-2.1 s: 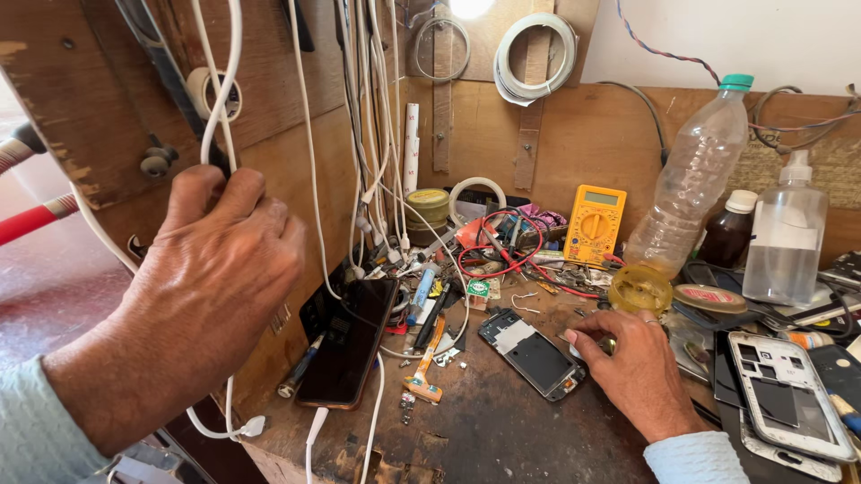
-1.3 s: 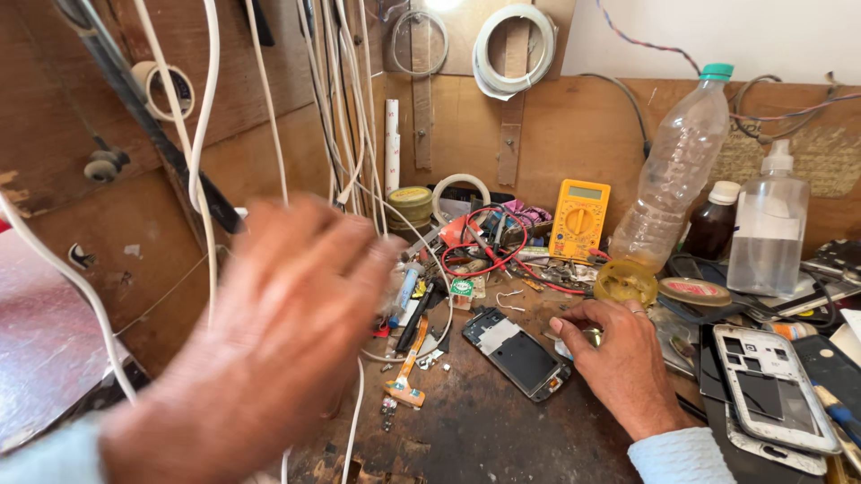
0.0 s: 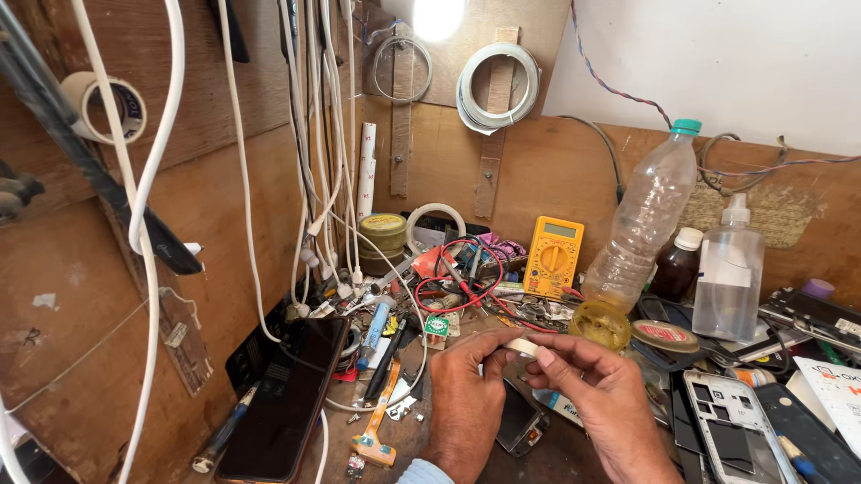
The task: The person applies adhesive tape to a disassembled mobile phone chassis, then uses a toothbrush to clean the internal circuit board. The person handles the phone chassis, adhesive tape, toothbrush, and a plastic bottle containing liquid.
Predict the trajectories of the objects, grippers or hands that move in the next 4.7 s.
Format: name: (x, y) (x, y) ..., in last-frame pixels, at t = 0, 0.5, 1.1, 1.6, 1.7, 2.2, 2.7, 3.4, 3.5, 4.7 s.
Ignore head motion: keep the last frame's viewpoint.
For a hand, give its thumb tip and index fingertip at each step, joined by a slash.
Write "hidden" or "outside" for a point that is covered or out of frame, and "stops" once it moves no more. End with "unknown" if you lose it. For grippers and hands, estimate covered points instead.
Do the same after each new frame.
left hand: (504, 351)/(518, 329) (511, 355)/(521, 332) (508, 360)/(527, 334) (503, 357)/(522, 335) (500, 360)/(520, 339) (522, 366)/(520, 347) (522, 373)/(517, 354) (539, 378)/(521, 370) (542, 375)/(517, 370) (521, 367)/(502, 359)
right hand: (546, 356)/(534, 341) (545, 359)/(536, 345) (543, 358)/(534, 357) (537, 365)/(530, 356) (536, 365)/(531, 361) (551, 348)/(545, 338) (537, 356)/(536, 353) (546, 351)/(546, 358) (547, 351)/(549, 358) (559, 342)/(565, 342)

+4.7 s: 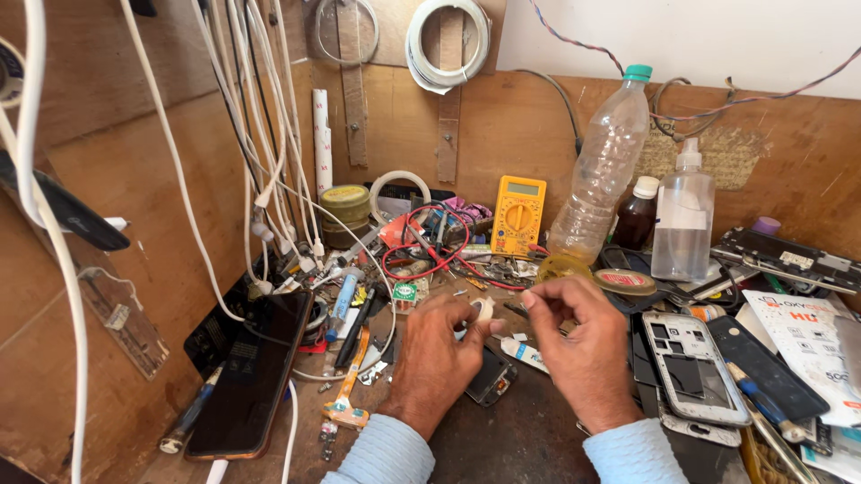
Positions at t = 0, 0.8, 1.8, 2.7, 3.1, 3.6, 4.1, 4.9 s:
small white tape roll: (483, 312) (497, 313) (491, 315) (443, 291) (409, 301) (368, 313) stops
thin yellow-green metal tool: (519, 312) hidden (539, 326) (538, 322) (536, 321) hidden hidden (543, 324)
small piece of adhesive tape: hidden hidden hidden (508, 305) (506, 301) (503, 297) (498, 303) (488, 317)
orange flex ribbon cable: (350, 383) (350, 383) (350, 383) (350, 383) (377, 395) (367, 372) stops
left hand: (494, 325)/(476, 319) (505, 326)/(495, 315) (496, 323)/(494, 312) (449, 309)/(428, 265) (362, 309)/(365, 285) (495, 296)/(486, 271) (489, 307)/(473, 282) (477, 316)/(454, 279)
right hand: (529, 297)/(534, 297) (515, 308)/(518, 308) (512, 316)/(516, 308) (515, 309)/(518, 301) (506, 303)/(512, 300) (525, 298)/(508, 296) (517, 301)/(501, 301) (505, 314)/(507, 309)

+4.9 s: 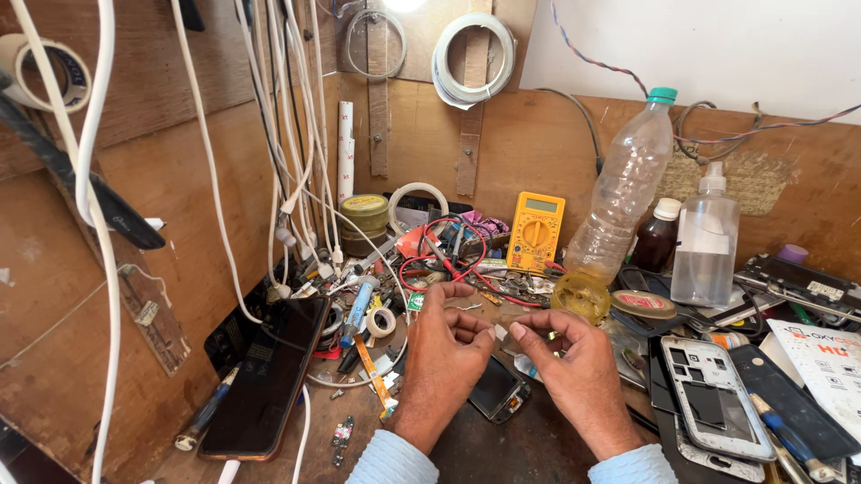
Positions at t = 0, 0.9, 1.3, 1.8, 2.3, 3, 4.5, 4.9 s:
small piece of adhesive tape: (500, 332) (511, 340) (516, 329) (513, 329) (508, 333) (511, 335) (520, 316) (518, 327)
left hand: (490, 331)/(467, 292) (500, 339)/(483, 286) (508, 332)/(479, 280) (507, 331)/(478, 280) (502, 333)/(476, 281) (504, 332)/(464, 294) (511, 326)/(458, 278) (508, 331)/(456, 275)
right hand: (518, 330)/(520, 325) (520, 340)/(528, 335) (524, 329)/(520, 332) (522, 328)/(519, 332) (516, 333)/(525, 331) (518, 331)/(530, 331) (537, 318)/(519, 319) (537, 316)/(531, 313)

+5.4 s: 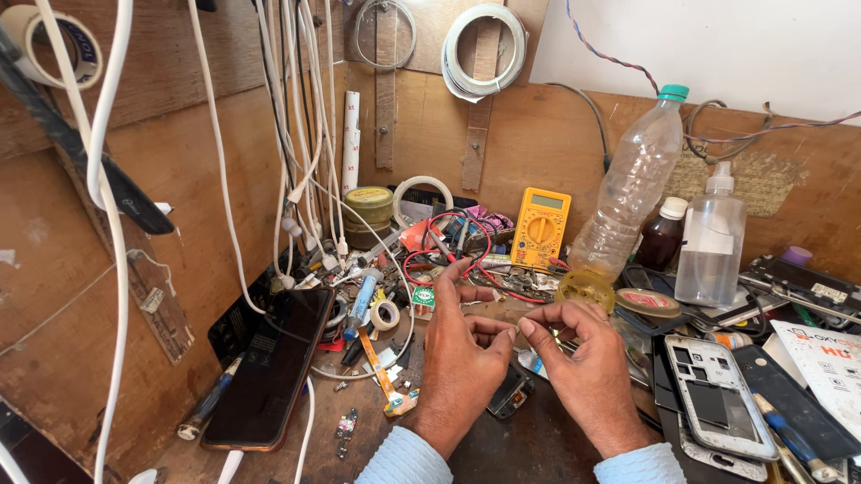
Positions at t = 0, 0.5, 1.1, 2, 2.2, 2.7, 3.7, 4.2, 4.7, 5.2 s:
black phone chassis with silver plate: (510, 391) (510, 391) (492, 378) (524, 314) (508, 321) (511, 334) (526, 349) (532, 350) (522, 354) (516, 353)
thin yellow-green metal tool: (562, 343) (549, 346) (555, 320) hidden hidden (554, 323) hidden hidden hidden (549, 330)
left hand: (510, 332)/(465, 261) (459, 299)/(416, 254) (453, 290)/(413, 256) (510, 306)/(505, 295) (504, 316)/(504, 299) (504, 328)/(506, 303) (518, 343)/(521, 311) (541, 360)/(518, 310) (555, 374)/(522, 313) (549, 374)/(519, 310)
right hand: (525, 327)/(534, 323) (513, 341)/(533, 320) (486, 400)/(545, 319) (528, 351)/(614, 311) (512, 362)/(592, 314) (558, 345)/(573, 324) (556, 344)/(580, 325) (561, 337)/(589, 323) (557, 338)/(586, 326) (562, 340)/(576, 322)

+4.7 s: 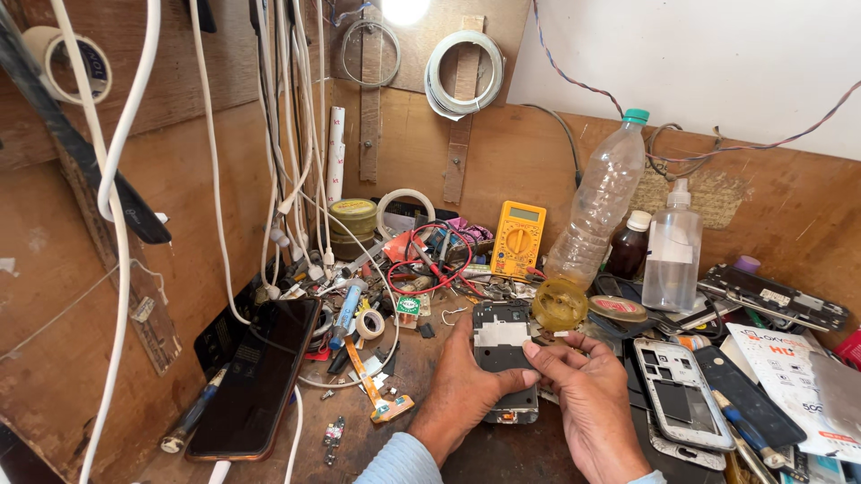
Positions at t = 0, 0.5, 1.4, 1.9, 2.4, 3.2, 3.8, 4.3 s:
thin yellow-green metal tool: hidden (528, 338) (529, 339) (530, 341) (532, 339) (532, 341) (532, 342) (536, 354)
left hand: (535, 381)/(502, 322) (529, 380)/(499, 319) (524, 369)/(495, 319) (515, 370)/(483, 307) (517, 374)/(489, 318) stops
right hand: (536, 346)/(563, 334) (541, 348)/(554, 330) (535, 351)/(559, 332) (551, 336)/(558, 330) (533, 351)/(534, 352) (526, 357)/(537, 358) (520, 357)/(554, 332) (543, 345)/(545, 344)

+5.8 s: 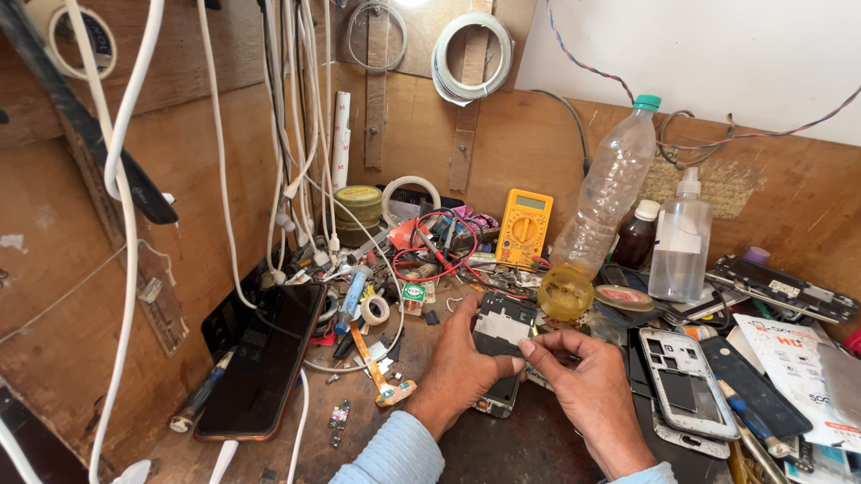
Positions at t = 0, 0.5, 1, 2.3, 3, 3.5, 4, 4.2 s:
black phone chassis with silver plate: (500, 351) (500, 350) (501, 351) (489, 332) (496, 362) (501, 372) stops
thin yellow-green metal tool: (534, 329) (533, 329) (534, 328) (530, 319) (538, 349) (540, 357) stops
left hand: (522, 364)/(498, 308) (520, 364)/(496, 307) (521, 364)/(494, 306) (446, 282)/(495, 295) (483, 306)/(511, 303) (495, 314)/(514, 313) (498, 313)/(518, 312) (501, 318)/(521, 317)
right hand: (526, 346)/(527, 352) (533, 347)/(527, 349) (526, 349)/(527, 350) (525, 343)/(537, 339) (560, 329)/(548, 329) stops

